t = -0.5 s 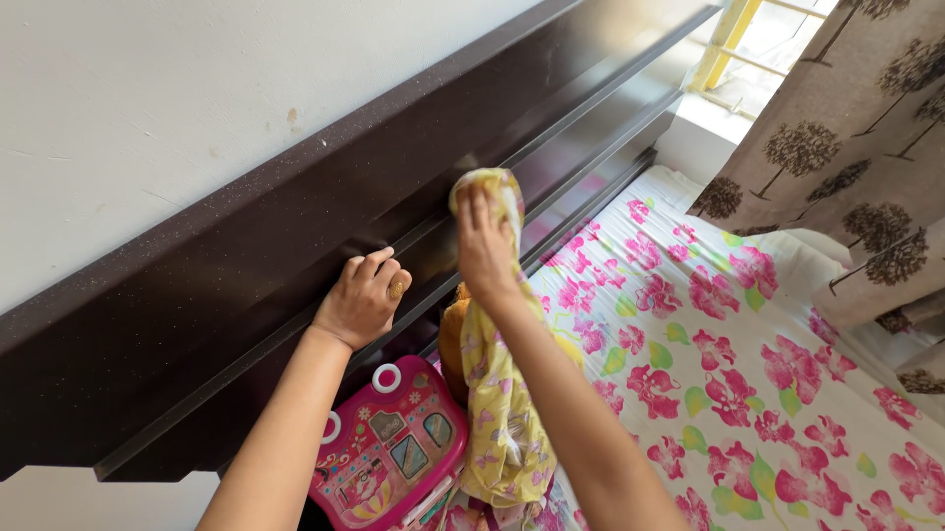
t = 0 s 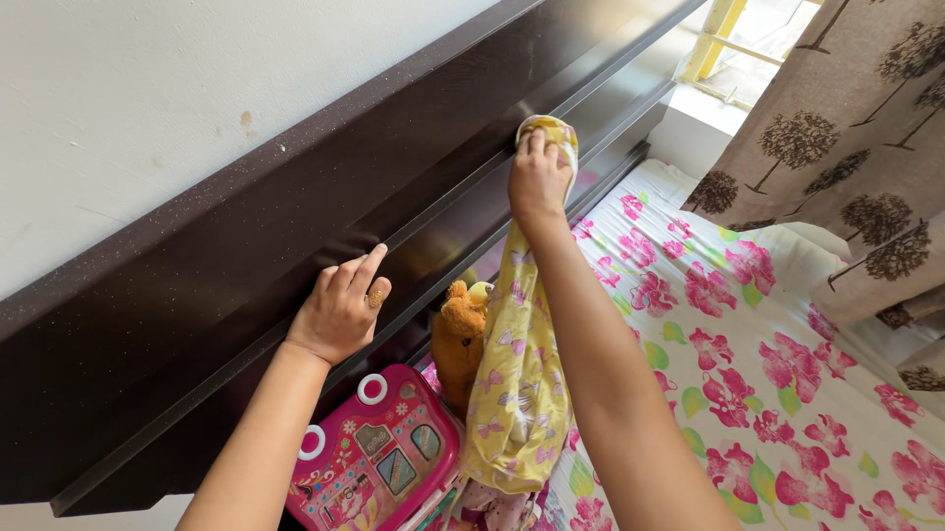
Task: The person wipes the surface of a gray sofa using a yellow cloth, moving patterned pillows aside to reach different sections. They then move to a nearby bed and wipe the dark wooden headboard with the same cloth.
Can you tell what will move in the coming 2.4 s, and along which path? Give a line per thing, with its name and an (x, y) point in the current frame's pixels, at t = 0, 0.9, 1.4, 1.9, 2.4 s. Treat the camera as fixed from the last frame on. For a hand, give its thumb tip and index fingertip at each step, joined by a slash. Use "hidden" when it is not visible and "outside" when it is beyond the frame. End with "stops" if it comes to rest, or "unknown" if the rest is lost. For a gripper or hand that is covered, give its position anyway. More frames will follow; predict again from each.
yellow patterned cloth: (517, 347) outside outside outside outside
left hand: (368, 295)/(379, 283) (481, 377)/(473, 279) outside outside outside
right hand: (524, 166)/(529, 136) (649, 383)/(615, 319) outside outside outside

